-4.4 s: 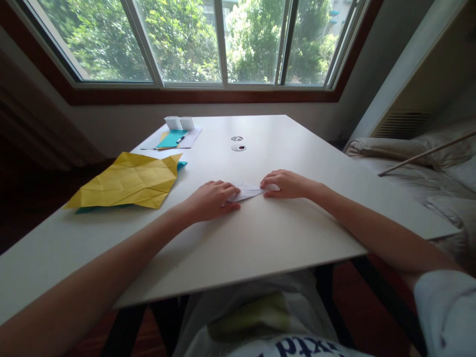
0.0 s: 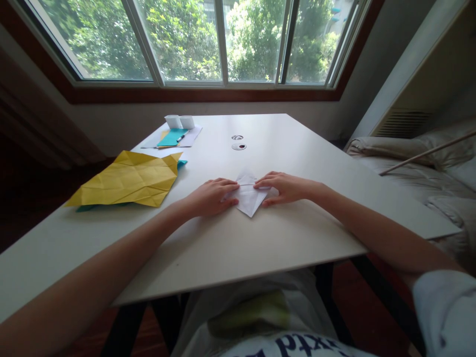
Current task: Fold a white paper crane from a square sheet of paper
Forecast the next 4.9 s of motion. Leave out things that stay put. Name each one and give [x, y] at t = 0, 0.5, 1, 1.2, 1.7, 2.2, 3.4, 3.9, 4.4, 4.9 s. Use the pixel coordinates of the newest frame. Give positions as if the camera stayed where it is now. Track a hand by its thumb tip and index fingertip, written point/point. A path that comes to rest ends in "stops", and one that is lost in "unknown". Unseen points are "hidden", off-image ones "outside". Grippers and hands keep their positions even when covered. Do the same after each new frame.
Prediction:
right hand: [265, 207]/[253, 189] [263, 203]/[254, 189] [262, 197]/[254, 190] [263, 202]/[255, 191] [262, 200]/[257, 195] [261, 202]/[259, 195] [257, 209]/[254, 208] [256, 208]/[253, 209] [254, 194]/[252, 196] [254, 199]/[254, 193]

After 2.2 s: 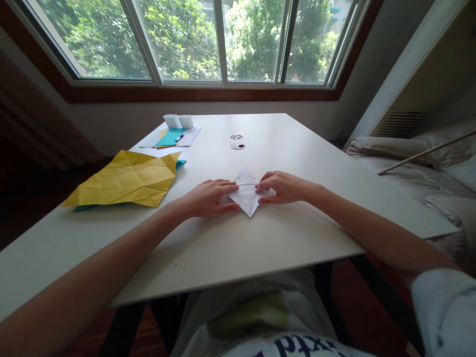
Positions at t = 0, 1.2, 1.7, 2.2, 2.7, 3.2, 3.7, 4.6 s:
left hand: [239, 207]/[241, 188] [239, 201]/[240, 188] [239, 200]/[241, 188] [241, 207]/[240, 190] [235, 194]/[239, 191] [230, 195]/[239, 189] [233, 191]/[237, 187] [240, 183]/[235, 188]
right hand: [260, 202]/[257, 195] [256, 209]/[252, 208] [255, 208]/[252, 209] [253, 194]/[251, 196] [253, 199]/[253, 193] [253, 198]/[251, 191] [258, 192]/[248, 184] [258, 182]/[263, 187]

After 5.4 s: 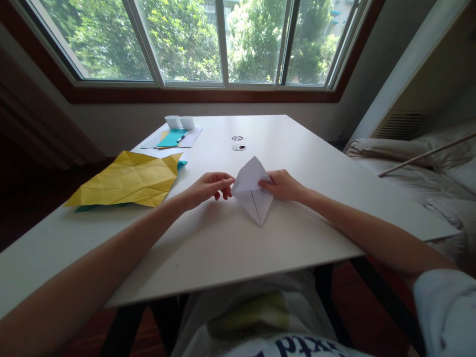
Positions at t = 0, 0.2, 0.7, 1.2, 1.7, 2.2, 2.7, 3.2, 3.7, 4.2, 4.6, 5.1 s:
left hand: [236, 182]/[236, 187] [235, 181]/[236, 185] [239, 178]/[236, 186] [241, 183]/[233, 186] [238, 180]/[239, 180] [237, 190]/[239, 182] [246, 194]/[241, 188] [242, 191]/[236, 191] [242, 191]/[236, 191] [246, 193]/[239, 192] [238, 195]/[236, 187] [240, 195]/[243, 193]
right hand: [262, 183]/[264, 188] [262, 184]/[265, 189] [258, 180]/[265, 188] [256, 184]/[263, 192] [257, 182]/[265, 191] [259, 181]/[268, 189] [257, 182]/[267, 191] [267, 174]/[261, 179] [265, 194]/[261, 191] [260, 196]/[264, 191] [260, 195]/[261, 182] [259, 193]/[257, 190]

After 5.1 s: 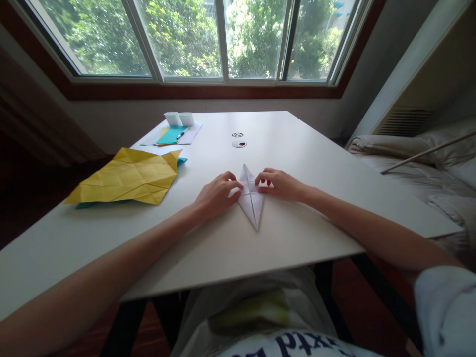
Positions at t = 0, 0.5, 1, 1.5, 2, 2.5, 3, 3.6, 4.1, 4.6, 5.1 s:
white origami paper: [251, 195] [250, 197] [250, 197] [253, 198] [259, 202] [260, 207] [261, 208] [261, 208] [262, 208] [250, 196] [251, 197]
left hand: [240, 192]/[243, 190] [245, 196]/[246, 190] [253, 215]/[246, 193] [256, 223]/[249, 191] [257, 217]/[256, 200] [257, 221]/[259, 201] [257, 221]/[262, 199] [256, 222]/[262, 199] [257, 222]/[262, 199] [246, 204]/[248, 187] [247, 206]/[248, 204]
right hand: [260, 190]/[257, 187] [256, 198]/[251, 189] [255, 210]/[251, 192] [261, 218]/[252, 192] [266, 200]/[259, 196] [264, 197]/[251, 188] [261, 193]/[249, 184] [259, 191]/[250, 179] [257, 186]/[250, 177] [261, 193]/[254, 189] [257, 194]/[256, 195]

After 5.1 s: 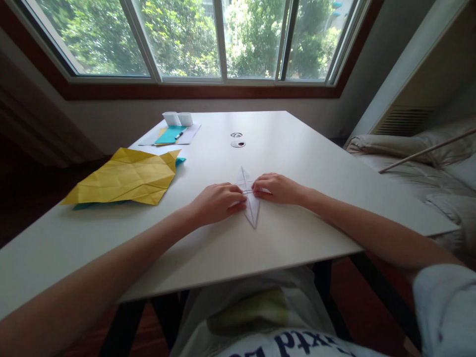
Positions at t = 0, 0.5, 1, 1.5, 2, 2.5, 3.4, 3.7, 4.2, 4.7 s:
left hand: [245, 206]/[247, 204] [254, 219]/[246, 201] [239, 193]/[235, 184] [237, 191]/[236, 192] [238, 189]/[235, 193] [239, 190]/[242, 186] [238, 197]/[245, 195] [241, 199]/[245, 196] [241, 196]/[245, 196] [240, 193]/[245, 190]
right hand: [255, 194]/[254, 195] [255, 210]/[251, 198] [257, 192]/[256, 178] [261, 189]/[260, 188] [259, 187]/[256, 173] [258, 186]/[251, 185] [258, 195]/[251, 193] [258, 200]/[252, 196] [257, 196]/[253, 196] [256, 189]/[253, 189]

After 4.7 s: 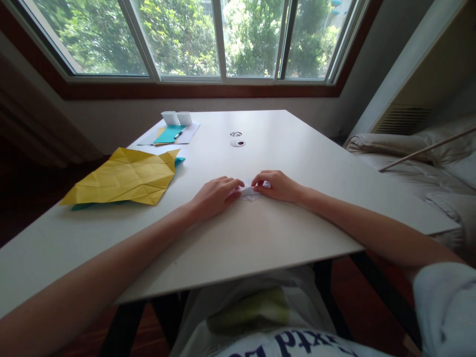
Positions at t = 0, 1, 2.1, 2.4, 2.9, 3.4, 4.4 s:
left hand: [240, 192]/[245, 189] [231, 196]/[245, 198] [239, 191]/[244, 189] [239, 187]/[240, 184] [242, 189]/[243, 187] [237, 194]/[244, 197] [241, 198]/[241, 196]

